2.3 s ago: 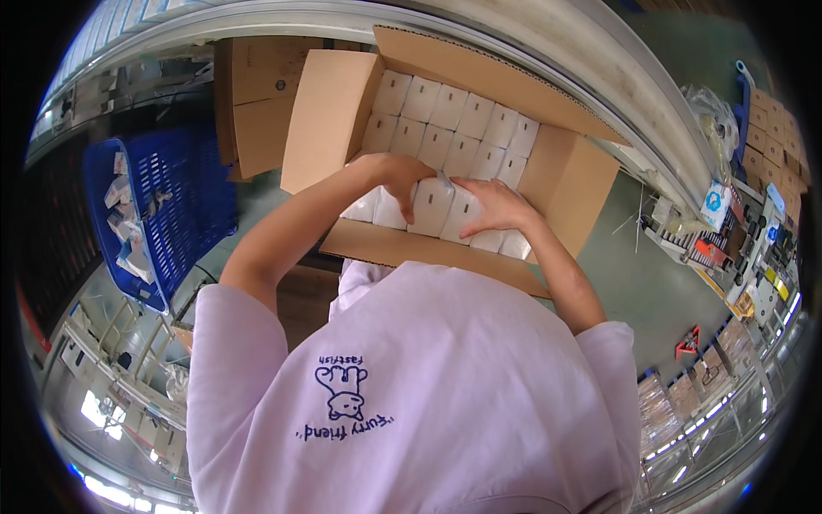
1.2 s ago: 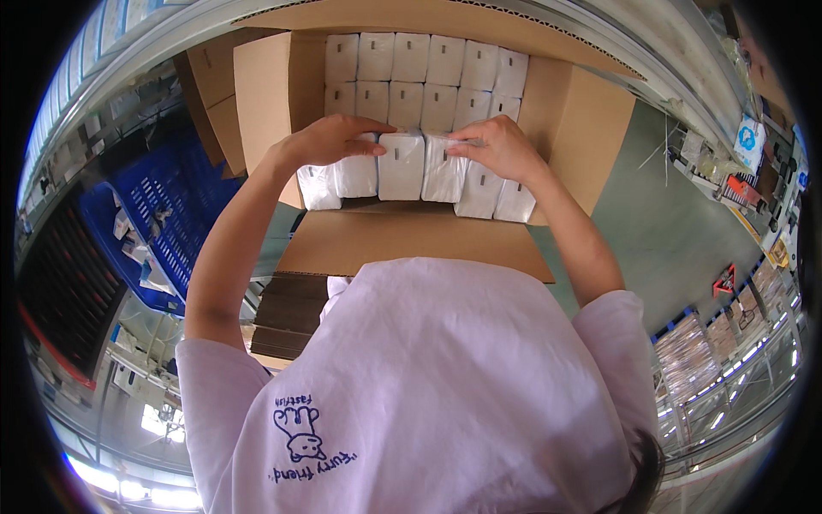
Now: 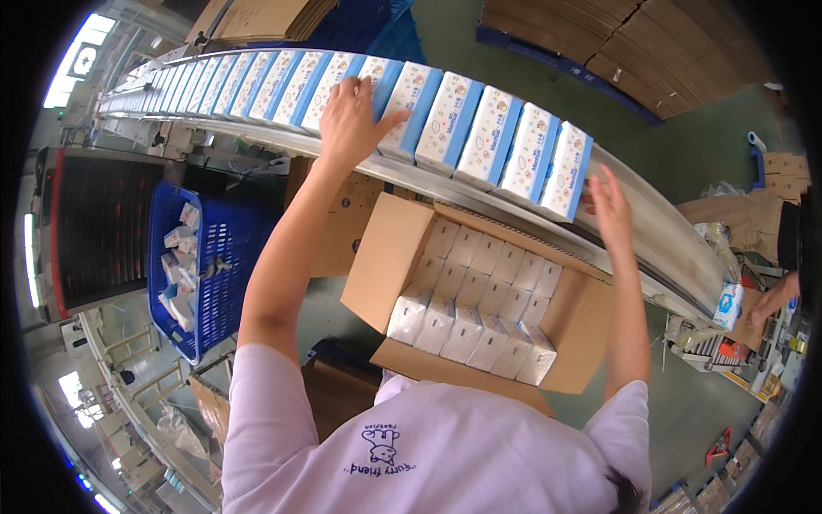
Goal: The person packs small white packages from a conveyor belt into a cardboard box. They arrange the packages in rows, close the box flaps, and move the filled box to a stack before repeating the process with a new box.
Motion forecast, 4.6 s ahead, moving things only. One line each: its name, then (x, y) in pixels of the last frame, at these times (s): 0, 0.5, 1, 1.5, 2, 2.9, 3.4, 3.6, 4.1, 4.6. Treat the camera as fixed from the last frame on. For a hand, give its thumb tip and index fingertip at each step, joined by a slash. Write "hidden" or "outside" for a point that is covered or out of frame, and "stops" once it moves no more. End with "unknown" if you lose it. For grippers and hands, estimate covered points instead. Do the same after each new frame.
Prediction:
cardboard box: (478, 302) (478, 302) (478, 302) (478, 302) (478, 302) (478, 302) (478, 302) (478, 302) (460, 304) (487, 301)
row of white and blue tissue packs: (469, 128) (546, 157) (491, 308) stops
row of white and blue tissue packs: hidden hidden (370, 115) (370, 115) (429, 114) (513, 300) (492, 277) (495, 264) (477, 249) (477, 249)
left hand: (407, 114)/(365, 83) (492, 135)/(455, 118) (454, 286)/(428, 260) (473, 265)/(459, 255) (389, 68)/(338, 72) (451, 303)/(416, 241) (468, 313)/(492, 245) (488, 257)/(477, 225) (361, 220)/(346, 214) (475, 270)/(486, 239)
right hand: (594, 178)/(598, 167) (604, 189)/(626, 190) (540, 324)/(577, 311) (535, 304)/(545, 277) (583, 184)/(584, 174) (567, 356)/(628, 339) (520, 341)/(540, 281) (540, 275)/(563, 248) (599, 318)/(614, 320) (479, 392)/(492, 359)

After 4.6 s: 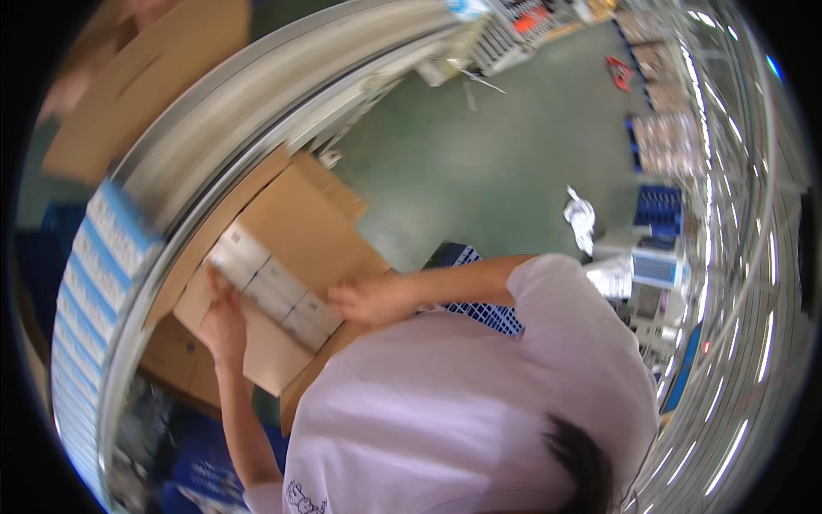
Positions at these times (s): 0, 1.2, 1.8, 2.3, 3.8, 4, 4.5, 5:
cardboard box: (280, 283) (331, 254) (493, 196) (537, 116) outside outside outside hidden
left hand: (235, 292)/(208, 268) (237, 320)/(253, 297) (475, 128)/(444, 144) (524, 50)/(504, 65) (503, 14)/(497, 17) (469, 58)/(461, 60) (528, 158)/(526, 164) (524, 173)/(521, 176)
right hand: (365, 341)/(338, 308) (408, 151)/(379, 169) (555, 204)/(534, 211) (585, 149)/(569, 151) outside outside (502, 16)/(497, 8) (467, 109)/(456, 112)

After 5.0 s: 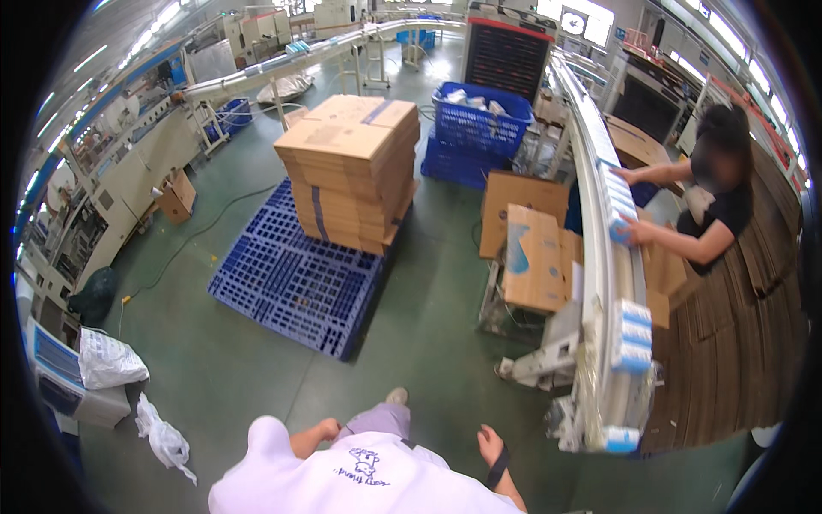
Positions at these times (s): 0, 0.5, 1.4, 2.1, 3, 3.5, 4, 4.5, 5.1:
cardboard box: (347, 126) (347, 126) (366, 124) (469, 101) (595, 172) (592, 186) (574, 179) (575, 192) (559, 202)
left hand: (341, 437)/(340, 434) (383, 279)/(380, 277) (384, 154)/(390, 137) (449, 78)/(459, 82) (599, 159)/(602, 159) (597, 206)/(608, 215) (575, 154)/(579, 158) (571, 177)/(569, 189) (552, 190)/(558, 179)
right hand: (479, 433)/(483, 425) (494, 426)/(488, 431) (498, 283)/(498, 287) (512, 136)/(530, 126) (586, 202)/(607, 212) (572, 192)/(585, 201) (559, 215)/(560, 232) (556, 157)/(562, 170) (568, 227)/(567, 236)

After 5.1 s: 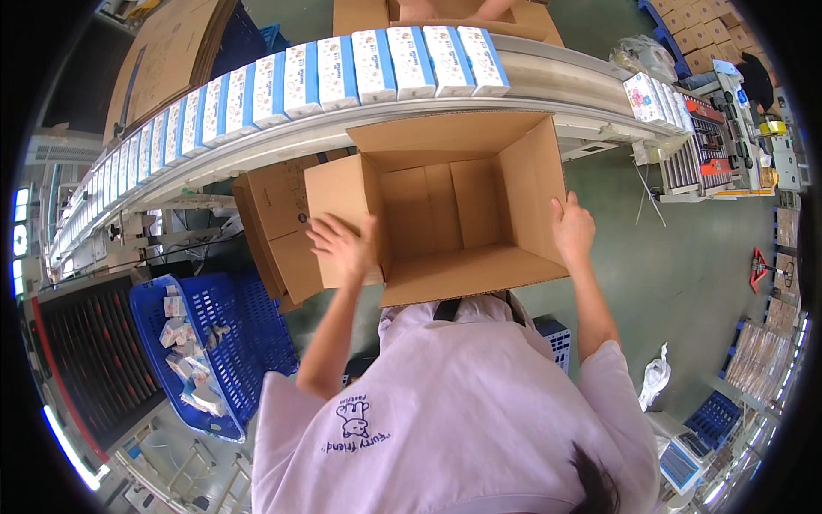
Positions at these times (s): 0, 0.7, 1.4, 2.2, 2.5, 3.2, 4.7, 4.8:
cardboard box: (437, 209) (431, 206) (438, 208) (435, 228) (435, 228) (435, 228) (413, 208) (412, 204)
row of white and blue tissue packs: (655, 103) (655, 103) (680, 129) (448, 79) (475, 91) (440, 249) (433, 244) (433, 244)
left hand: (360, 222)/(319, 216) (357, 269)/(340, 239) (372, 245)/(352, 243) (401, 73)/(357, 81) (419, 106)/(345, 80) (425, 271)/(401, 258) (332, 303)/(337, 310) (379, 321)/(391, 326)
right hand: (554, 200)/(566, 199) (566, 187)/(559, 197) (702, 139)/(704, 129) (506, 73)/(525, 67) (577, 119)/(620, 84) (477, 250)/(486, 228) (510, 188)/(514, 165) (510, 188)/(516, 166)

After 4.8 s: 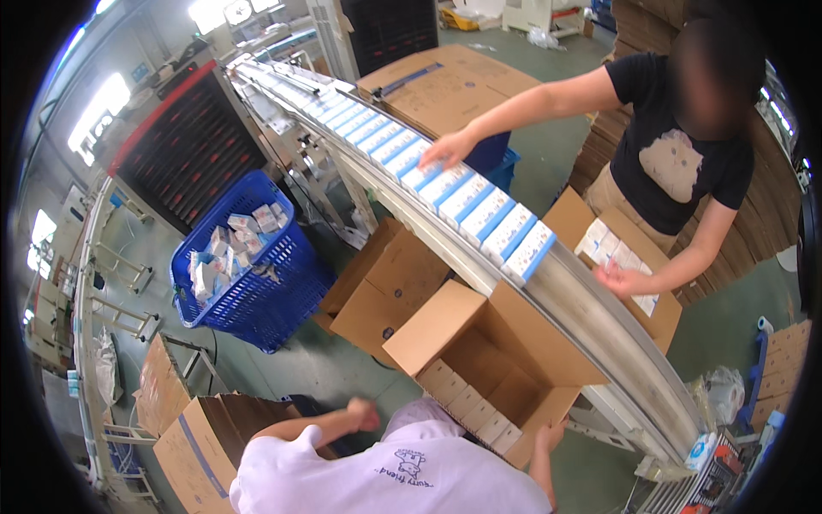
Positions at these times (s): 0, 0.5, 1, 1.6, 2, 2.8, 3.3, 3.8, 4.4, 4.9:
row of white and blue tissue packs: hidden hidden hidden hidden (491, 201) (491, 201) (502, 210) (563, 279) (495, 384) (476, 392)
left hand: (375, 405)/(377, 416) (378, 388)/(376, 393) (385, 376)/(382, 381) (375, 381)/(373, 386) (368, 386)/(367, 390) (326, 418)/(326, 422) (461, 199)/(442, 177) (527, 254)/(501, 232) (468, 377)/(449, 332) (457, 394)/(464, 375)
right hand: (549, 421)/(567, 411) (546, 423)/(561, 412) (544, 420)/(560, 411) (543, 420)/(560, 412) (546, 422)/(560, 412) (546, 422)/(564, 414) (606, 348)/(621, 336) (603, 314)/(619, 333) (507, 419)/(551, 422) (500, 397)/(503, 395)

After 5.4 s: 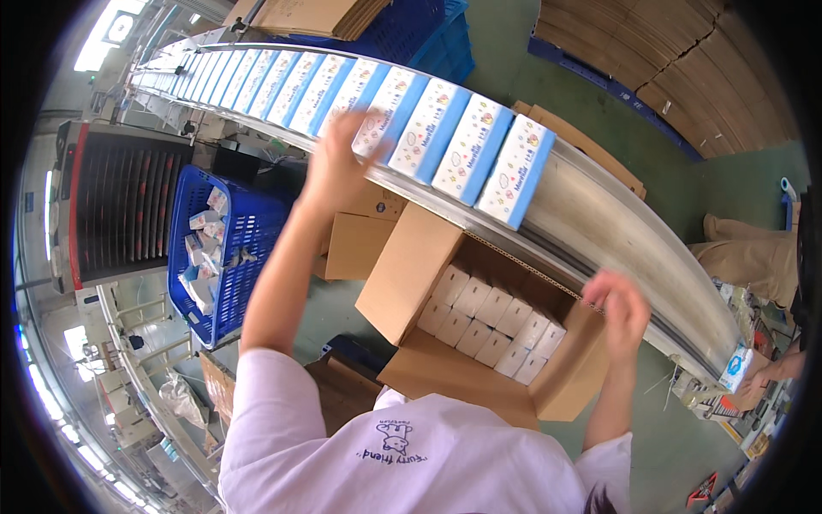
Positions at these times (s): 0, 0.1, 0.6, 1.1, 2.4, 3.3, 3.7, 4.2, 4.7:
row of white and blue tissue packs: (408, 122) (410, 127) (547, 194) (519, 345) (511, 281) stops
row of white and blue tissue packs: hidden (298, 94) (298, 94) (298, 94) (298, 94) (546, 261) (467, 361) stops
left hand: (391, 146)/(380, 114) (370, 104)/(322, 87) (485, 163)/(444, 123) (472, 344)/(442, 263) (486, 294)/(489, 275) (463, 264)/(434, 181) (453, 317)/(428, 309) (440, 301)/(430, 287) (248, 107)/(242, 109)
right hand: (610, 299)/(597, 276) (608, 226)/(601, 208) (620, 227)/(644, 229) (567, 389)/(624, 378) (539, 313)/(553, 311) (630, 339)/(701, 330) (512, 355)/(525, 374) (537, 356)/(548, 329) (602, 238)/(595, 237)

